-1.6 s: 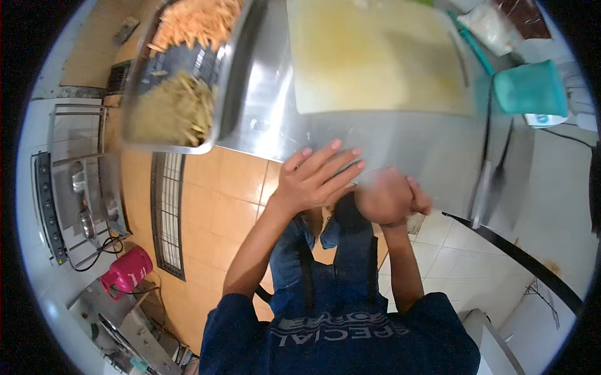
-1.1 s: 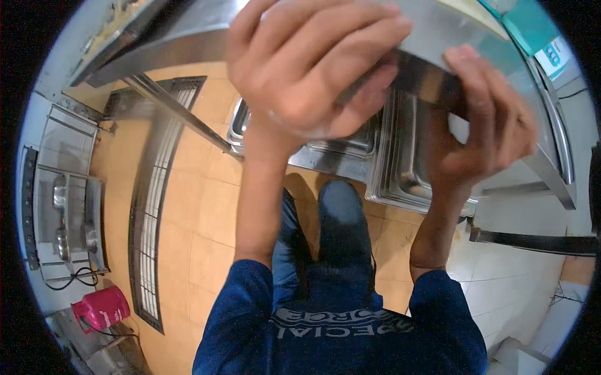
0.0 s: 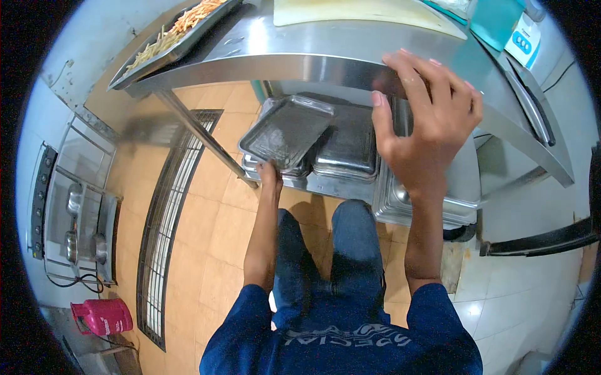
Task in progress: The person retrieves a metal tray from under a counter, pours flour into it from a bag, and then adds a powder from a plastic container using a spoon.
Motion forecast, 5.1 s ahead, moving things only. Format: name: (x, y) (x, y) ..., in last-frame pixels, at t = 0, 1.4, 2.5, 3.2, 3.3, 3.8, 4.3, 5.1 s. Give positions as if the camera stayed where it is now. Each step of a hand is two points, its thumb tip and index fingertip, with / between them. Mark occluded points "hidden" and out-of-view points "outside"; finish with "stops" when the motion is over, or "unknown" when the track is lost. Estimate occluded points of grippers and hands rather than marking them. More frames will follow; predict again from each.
dark metal tray: (347, 141) (347, 141) (352, 128) (354, 121) (354, 119) (360, 120) (346, 135) (200, 349)
left hand: (272, 160)/(261, 156) (289, 162)/(295, 158) (331, 145)/(330, 143) (334, 148)/(339, 152) (333, 147)/(338, 151) (345, 142)/(344, 142) (329, 157)/(332, 157) (177, 261)/(204, 256)
right hand: (387, 97)/(391, 62) (385, 106)/(398, 70) (354, 180)/(365, 168) (340, 157)/(331, 135) (340, 156)/(332, 134) (355, 144)/(355, 117) (399, 123)/(402, 112) (431, 288)/(421, 236)

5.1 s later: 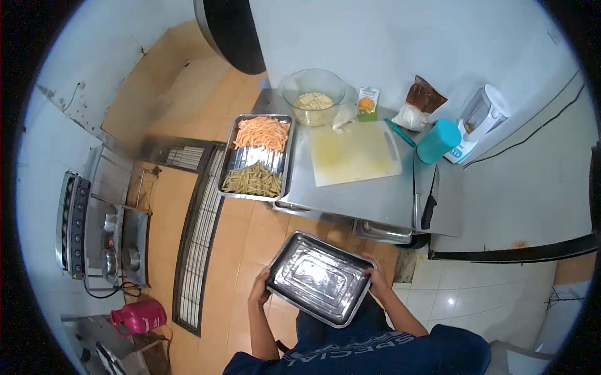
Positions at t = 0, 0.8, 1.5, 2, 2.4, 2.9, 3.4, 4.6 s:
dark metal tray: (320, 278) (381, 168) (388, 160) (371, 154) (364, 154) (362, 161) (360, 154) (361, 161)
small clear plastic bag: (344, 115) (344, 115) (344, 115) (344, 115) (344, 115) (344, 115) (344, 115) (355, 99)
left hand: (268, 268)/(276, 264) (313, 196)/(303, 187) (313, 180)/(304, 167) (312, 166)/(303, 158) (314, 171)/(306, 159) (311, 175)/(305, 163) stops
right hand: (365, 272)/(362, 255) (401, 186)/(407, 176) (404, 188)/(409, 172) (399, 164)/(402, 158) (398, 171)/(403, 166) (399, 181)/(403, 179) (384, 157)/(390, 146) (359, 81)/(355, 80)

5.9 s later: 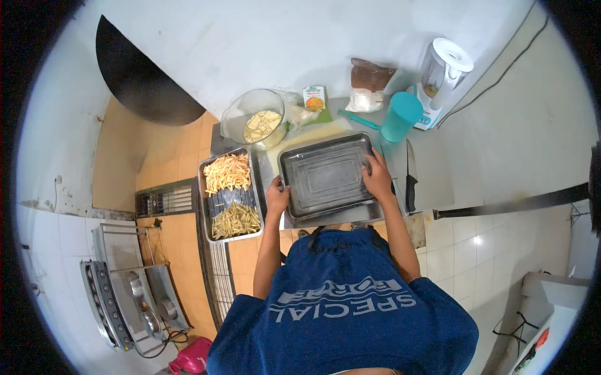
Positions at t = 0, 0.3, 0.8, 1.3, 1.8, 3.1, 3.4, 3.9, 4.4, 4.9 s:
dark metal tray: (328, 174) (326, 176) (329, 178) (331, 197) (326, 182) (326, 168) stops
left hand: (289, 186)/(279, 176) (288, 192)/(277, 185) (290, 203)/(277, 192) (292, 216)/(284, 204) (308, 199)/(297, 181) (307, 186)/(296, 166) (306, 183)/(296, 165) (303, 179)/(293, 161) stops
right hand: (365, 168)/(367, 154) (365, 173)/(365, 159) (363, 198)/(363, 183) (365, 206)/(368, 191) (362, 187)/(364, 170) (357, 160)/(364, 133) stops

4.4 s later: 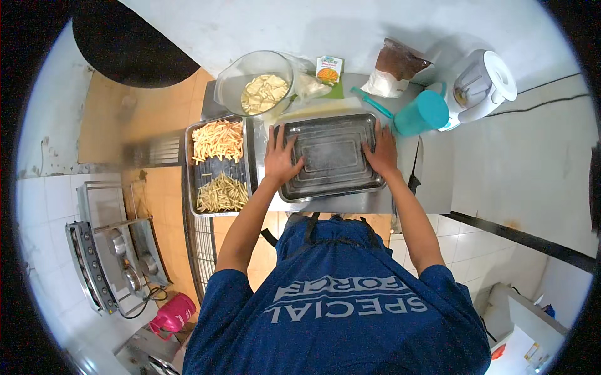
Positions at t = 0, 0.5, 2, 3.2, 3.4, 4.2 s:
brown and clear flour bag: (394, 69) (394, 69) (394, 69) (394, 107) (385, 151) (377, 179)
left hand: (301, 158)/(295, 137) (302, 156)/(295, 135) (326, 165)/(326, 148) (351, 149)/(321, 111) (383, 184)/(376, 150) (371, 199)/(372, 179)

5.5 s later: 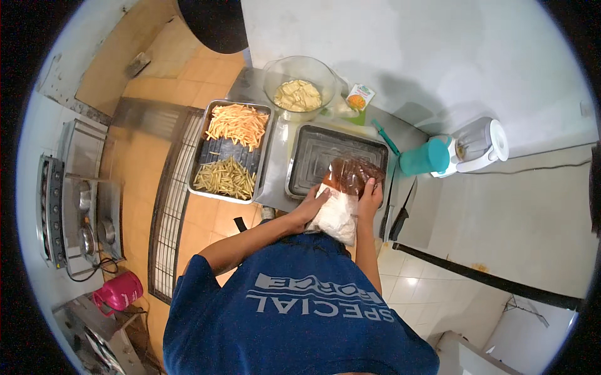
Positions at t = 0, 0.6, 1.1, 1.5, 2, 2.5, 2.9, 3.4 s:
brown and clear flour bag: (344, 198) (346, 197) (347, 197) (346, 196) (339, 194) (340, 195) (350, 202) (359, 209)
left hand: (326, 187)/(328, 190) (328, 185)/(340, 192) (331, 184)/(346, 195) (330, 186)/(346, 195) (321, 186)/(338, 194) (319, 187)/(339, 195) (332, 191)/(348, 201) (344, 197)/(355, 208)
right hand: (368, 178)/(364, 178) (375, 175)/(372, 174) (374, 175)/(371, 171) (374, 175)/(370, 174) (363, 170)/(359, 169) (364, 173)/(363, 167) (377, 183)/(376, 177) (389, 195)/(388, 189)

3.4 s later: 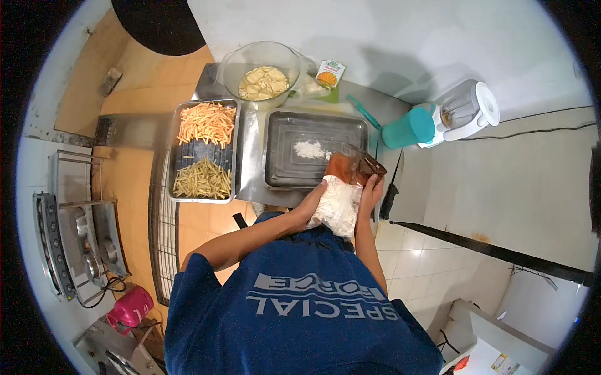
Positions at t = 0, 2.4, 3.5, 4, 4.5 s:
brown and clear flour bag: (344, 191) (344, 189) (327, 185) (318, 185) (328, 189)
left hand: (325, 181)/(340, 191) (326, 183)/(341, 192) (309, 167)/(317, 165) (299, 171)/(307, 168) (314, 175)/(319, 174)
right hand: (373, 174)/(372, 167) (373, 166)/(372, 161) (356, 161)/(352, 155) (341, 159)/(336, 155) (348, 160)/(346, 157)

